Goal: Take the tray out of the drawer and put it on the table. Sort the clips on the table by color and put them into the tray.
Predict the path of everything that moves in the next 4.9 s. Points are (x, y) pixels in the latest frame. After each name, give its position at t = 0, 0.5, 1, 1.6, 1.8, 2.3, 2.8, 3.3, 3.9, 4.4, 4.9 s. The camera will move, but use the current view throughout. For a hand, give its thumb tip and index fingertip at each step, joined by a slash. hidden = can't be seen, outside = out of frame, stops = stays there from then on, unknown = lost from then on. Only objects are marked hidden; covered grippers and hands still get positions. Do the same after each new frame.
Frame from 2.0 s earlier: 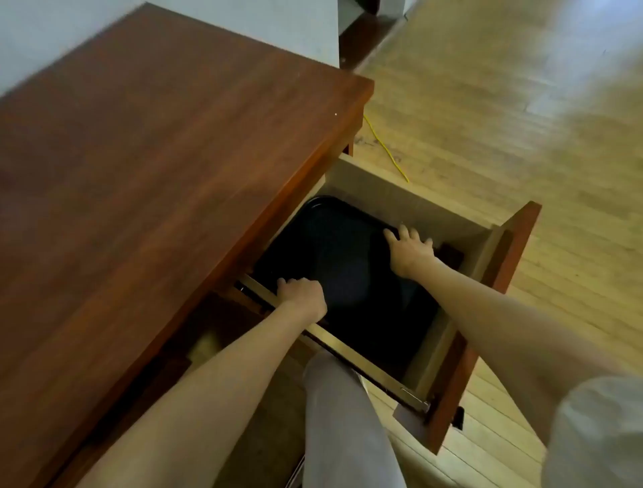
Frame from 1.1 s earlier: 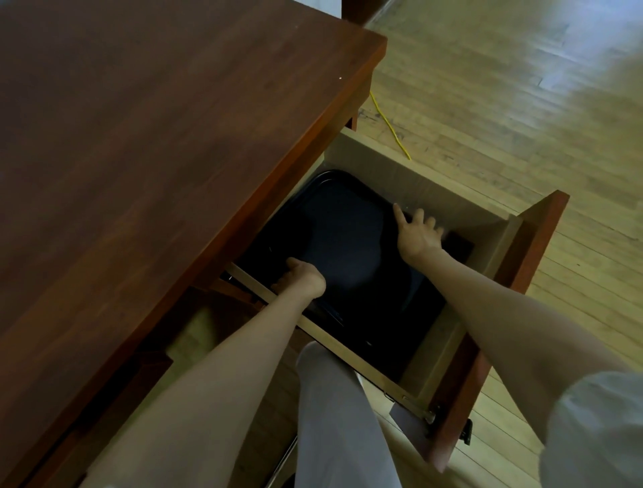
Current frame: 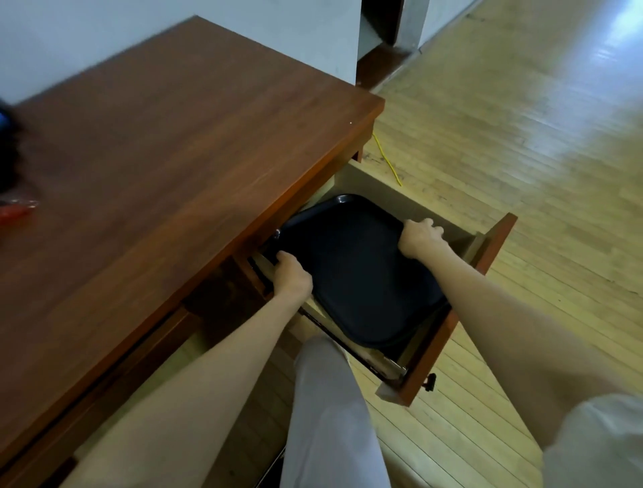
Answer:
black plastic tray: (357, 270) (372, 314) (304, 298) (26, 411) outside outside outside outside outside stops
left hand: (299, 277)/(290, 259) (296, 318)/(295, 287) (209, 315)/(196, 260) outside outside outside outside outside outside outside outside
right hand: (413, 242)/(409, 230) (441, 294)/(452, 274) (376, 280)/(396, 249) (83, 333)/(97, 310) (22, 352)/(37, 326) (5, 372)/(24, 325) outside outside outside outside outside

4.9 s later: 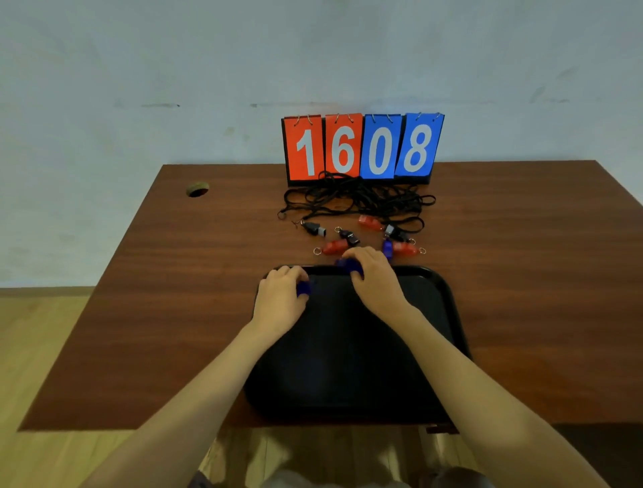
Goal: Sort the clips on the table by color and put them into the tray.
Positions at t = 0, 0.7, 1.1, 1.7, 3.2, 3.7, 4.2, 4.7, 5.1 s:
blue whistle: (303, 288) (300, 305) (282, 292) (273, 284) hidden (274, 290) stops
blue whistle: (351, 266) (358, 320) (344, 317) (312, 304) hidden (289, 292) stops
blue whistle: (388, 249) (388, 249) (388, 249) (388, 249) (388, 249) (388, 249) (377, 243) (379, 238) (348, 262)
black whistle: (314, 229) (314, 229) (314, 229) (314, 229) (314, 229) (314, 229) (317, 228) (321, 226) (300, 273)
left hand: (304, 291)/(306, 276) (301, 314)/(299, 287) (281, 309)/(286, 283) (268, 300)/(277, 274) (291, 299)/(301, 270) (338, 263)/(339, 241) (312, 241)/(323, 218) (316, 226)/(319, 220) (297, 274)/(305, 251)
right hand: (354, 269)/(344, 251) (349, 325)/(348, 313) (333, 325)/(334, 299) (305, 311)/(306, 283) (338, 302)/(343, 274) (393, 257)/(394, 238) (381, 248)/(382, 236) (380, 247)/(380, 228) (345, 272)/(349, 248)

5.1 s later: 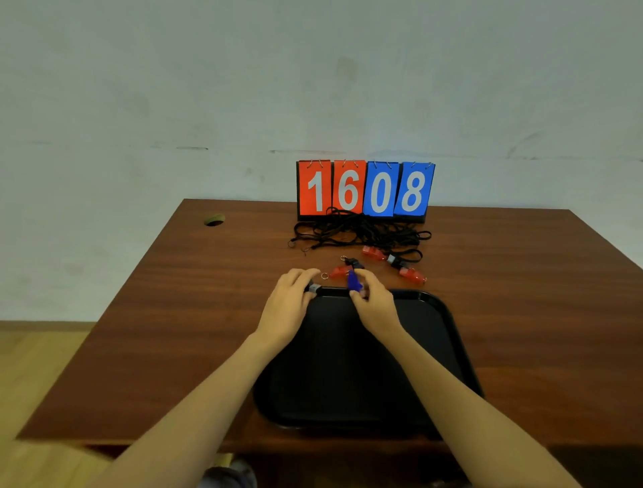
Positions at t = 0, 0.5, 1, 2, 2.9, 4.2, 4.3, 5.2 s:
blue whistle: (355, 282) (323, 301) (321, 303) (314, 308) hidden (327, 308) stops
black whistle: (312, 288) (281, 301) (282, 304) (287, 303) (361, 314) (344, 308) stops
left hand: (309, 289)/(317, 269) (278, 304)/(284, 291) (283, 303)/(284, 296) (289, 302)/(289, 295) (330, 324)/(332, 305) (325, 315)/(325, 297) (326, 316)/(325, 297) (348, 283)/(354, 273)
right hand: (353, 291)/(356, 270) (315, 305)/(330, 300) (315, 306)/(328, 303) (310, 317)/(310, 282) (350, 319)/(356, 301) (355, 306)/(339, 289) (355, 307)/(340, 289) (393, 271)/(387, 258)

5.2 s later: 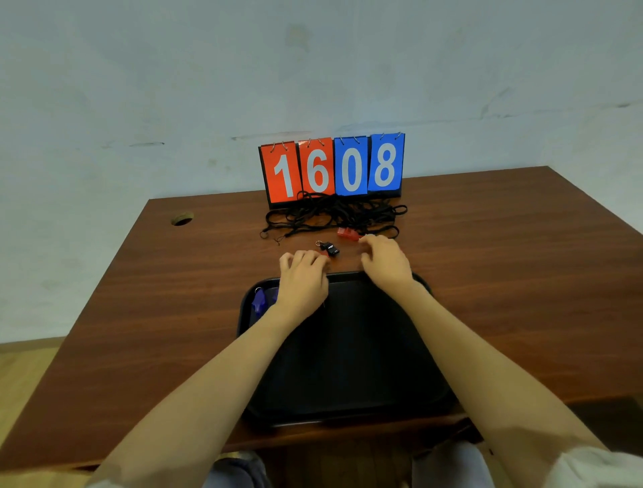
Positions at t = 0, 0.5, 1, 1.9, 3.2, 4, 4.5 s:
black whistle: (330, 249) (336, 250) (344, 271) (361, 322) (344, 294) stops
black whistle: (370, 239) (370, 238) (370, 225) (399, 282) (366, 292) stops
left hand: (320, 270)/(326, 259) (332, 247)/(332, 240) (344, 223)/(342, 225) (367, 319)/(359, 305) (344, 296)/(342, 282) stops
right hand: (366, 252)/(360, 239) (371, 242)/(370, 230) (371, 228)/(369, 218) (388, 284)/(394, 276) (363, 299)/(358, 281) (359, 291)/(357, 278) (356, 296)/(358, 278)

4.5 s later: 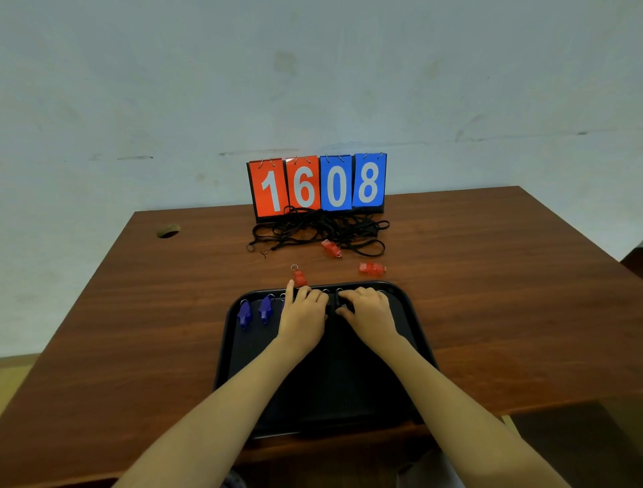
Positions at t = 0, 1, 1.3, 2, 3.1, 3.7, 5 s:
red whistle: (332, 248) (337, 251) (336, 250) (317, 257) (320, 303) (329, 304) (355, 292)
red whistle: (372, 269) (364, 265) (355, 265) (358, 251) (376, 296) (367, 301) (371, 298)
left hand: (326, 309)/(326, 292) (323, 253)/(333, 236) (321, 253)/(334, 235) (320, 259)/(317, 249) (329, 306)/(328, 283) (332, 307)/(330, 293) (362, 293)/(349, 280)
right hand: (339, 308)/(342, 291) (363, 265)/(363, 256) (359, 267)/(360, 259) (354, 257)/(358, 249) (372, 294)/(377, 291) (357, 308)/(365, 299) (360, 307)/(360, 284)

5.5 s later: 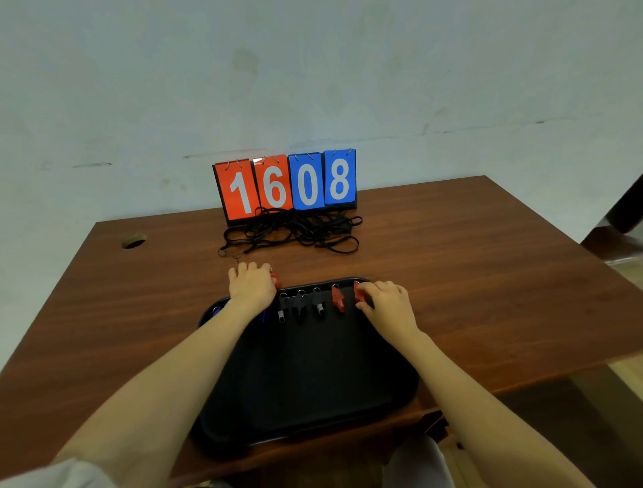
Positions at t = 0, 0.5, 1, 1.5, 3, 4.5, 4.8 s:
red whistle: (275, 280) (277, 275) (287, 271) (298, 267) (380, 286) (361, 295) (362, 295)
left hand: (271, 276)/(265, 267) (281, 272)/(271, 270) (278, 273)/(271, 263) (302, 270)/(299, 254) (339, 288)/(338, 279) (345, 305)/(355, 287) (343, 307)/(355, 287)
right hand: (358, 299)/(358, 281) (353, 302)/(353, 283) (347, 305)/(349, 282) (335, 308)/(330, 286) (372, 301)/(370, 265) (365, 305)/(358, 280) (369, 304)/(355, 282)

